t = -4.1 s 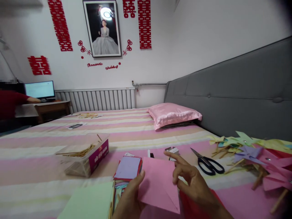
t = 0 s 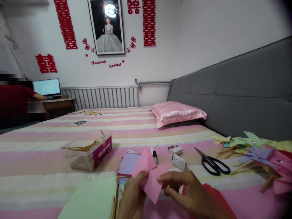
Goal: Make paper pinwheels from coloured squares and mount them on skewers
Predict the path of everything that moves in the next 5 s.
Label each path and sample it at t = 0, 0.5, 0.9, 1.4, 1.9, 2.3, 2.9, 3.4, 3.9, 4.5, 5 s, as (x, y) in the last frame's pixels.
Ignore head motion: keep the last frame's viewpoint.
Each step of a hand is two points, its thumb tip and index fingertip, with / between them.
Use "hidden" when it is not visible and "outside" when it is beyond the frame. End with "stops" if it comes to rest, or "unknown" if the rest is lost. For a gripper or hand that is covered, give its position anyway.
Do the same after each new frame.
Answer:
pink paper square (pinwheel): (150, 175) (152, 172) (152, 171) (154, 171) (155, 172) (161, 178) (165, 193) (166, 197) (146, 175) (148, 174) (151, 172)
left hand: (150, 170)/(149, 168) (154, 169)/(155, 171) (156, 170)/(157, 171) (158, 171)/(158, 173) (158, 171)/(158, 173) (166, 177)/(165, 177) (170, 191)/(170, 197) (164, 199)/(167, 201) (148, 169)/(146, 172) (150, 169)/(150, 174) (152, 169)/(153, 171)
right hand: (166, 189)/(155, 182) (160, 181)/(161, 189) (162, 172)/(164, 181) (162, 171)/(163, 180) (163, 171)/(172, 171) (165, 174)/(167, 160) (171, 196)/(164, 173) (173, 199)/(163, 169) (174, 167)/(172, 161) (155, 191)/(153, 189) (157, 175)/(160, 182)

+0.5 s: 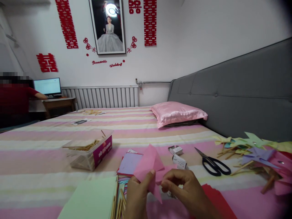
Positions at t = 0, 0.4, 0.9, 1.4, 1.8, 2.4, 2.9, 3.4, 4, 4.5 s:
pink paper square (pinwheel): (153, 172) (153, 171) (155, 170) (155, 172) (161, 177) (166, 192) (167, 196) (146, 175) (149, 173) (152, 171)
left hand: (155, 169)/(156, 171) (157, 170)/(157, 171) (159, 171)/(159, 173) (158, 171)/(158, 173) (166, 177)/(166, 177) (171, 191)/(170, 197) (165, 198)/(168, 201) (148, 169)/(147, 171) (151, 169)/(150, 174) (152, 169)/(154, 170)
right hand: (160, 181)/(162, 189) (162, 172)/(165, 181) (162, 171)/(164, 180) (164, 171)/(173, 171) (166, 174)/(167, 160) (171, 195)/(164, 172) (174, 199)/(164, 169) (174, 167)/(173, 161) (156, 190)/(153, 189) (158, 175)/(161, 182)

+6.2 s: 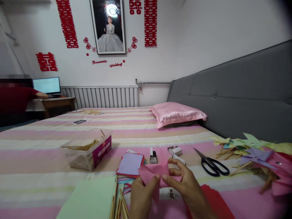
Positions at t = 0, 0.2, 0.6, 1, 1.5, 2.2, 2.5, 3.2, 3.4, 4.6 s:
pink paper square (pinwheel): (157, 174) (160, 178) (165, 194) (167, 200) (154, 182) (151, 175) (151, 172) (153, 170) (154, 170) (158, 171)
left hand: (160, 174)/(159, 178) (164, 177)/(163, 177) (164, 188)/(163, 194) (162, 202)/(161, 204) (153, 179)/(150, 186) (151, 173)/(148, 178) (151, 170)/(150, 177) (156, 172)/(155, 176) (156, 173)/(155, 177) (160, 174)/(160, 177)
right hand: (162, 173)/(166, 161) (164, 175)/(166, 160) (170, 197)/(164, 173) (173, 207)/(163, 178) (173, 167)/(174, 154) (155, 192)/(153, 193) (155, 178)/(156, 186) (158, 174)/(160, 182) (158, 174)/(160, 183) (160, 175)/(163, 183)

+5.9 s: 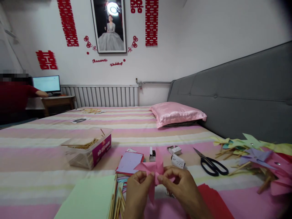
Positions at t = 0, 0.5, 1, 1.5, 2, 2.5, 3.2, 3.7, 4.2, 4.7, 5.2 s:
pink paper square (pinwheel): (155, 171) (148, 172) (151, 173) (152, 172) (152, 173) (151, 173) (151, 173) (152, 173) (151, 173) (151, 173) (149, 169)
left hand: (155, 171)/(155, 180) (147, 170)/(146, 179) (150, 171)/(150, 179) (151, 171)/(150, 179) (151, 171)/(151, 178) (151, 170)/(150, 180) (151, 171)/(150, 179) (151, 170)/(149, 180) (151, 171)/(149, 180) (151, 171)/(150, 180) (149, 169)/(150, 174)
right hand: (159, 173)/(162, 182) (176, 184)/(167, 174) (173, 183)/(168, 183) (172, 178)/(166, 177) (173, 176)/(165, 175) (170, 183)/(164, 186) (170, 188)/(163, 191) (168, 189)/(163, 189) (167, 187)/(163, 190) (166, 190)/(163, 196) (172, 161)/(171, 163)

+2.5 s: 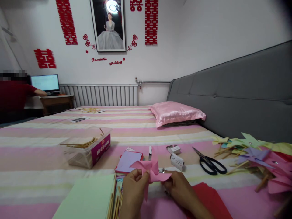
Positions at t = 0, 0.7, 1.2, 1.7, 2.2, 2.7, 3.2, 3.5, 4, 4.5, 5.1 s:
pink paper square (pinwheel): (150, 172) (150, 172) (151, 172) (150, 172) (150, 172) (148, 169) (154, 169) (154, 170) (153, 169) (154, 169) (157, 170)
silver thumbtack: hidden hidden hidden hidden hidden (170, 159) (156, 178) (156, 178) (156, 176) (156, 175) hidden
left hand: (150, 170)/(149, 179) (150, 170)/(149, 178) (150, 170)/(148, 179) (150, 170)/(147, 179) (150, 170)/(149, 179) (148, 168)/(149, 173) (154, 171)/(153, 179) (155, 171)/(154, 180) (155, 171)/(152, 181) (156, 170)/(154, 181) (156, 172)/(157, 178)
right hand: (169, 182)/(163, 185) (169, 187)/(162, 190) (167, 187)/(162, 188) (166, 186)/(161, 189) (165, 189)/(161, 195) (171, 160)/(170, 162) (157, 176)/(158, 179) (156, 175)/(157, 180) (157, 172)/(159, 181) (158, 171)/(163, 170) (157, 173)/(153, 168)

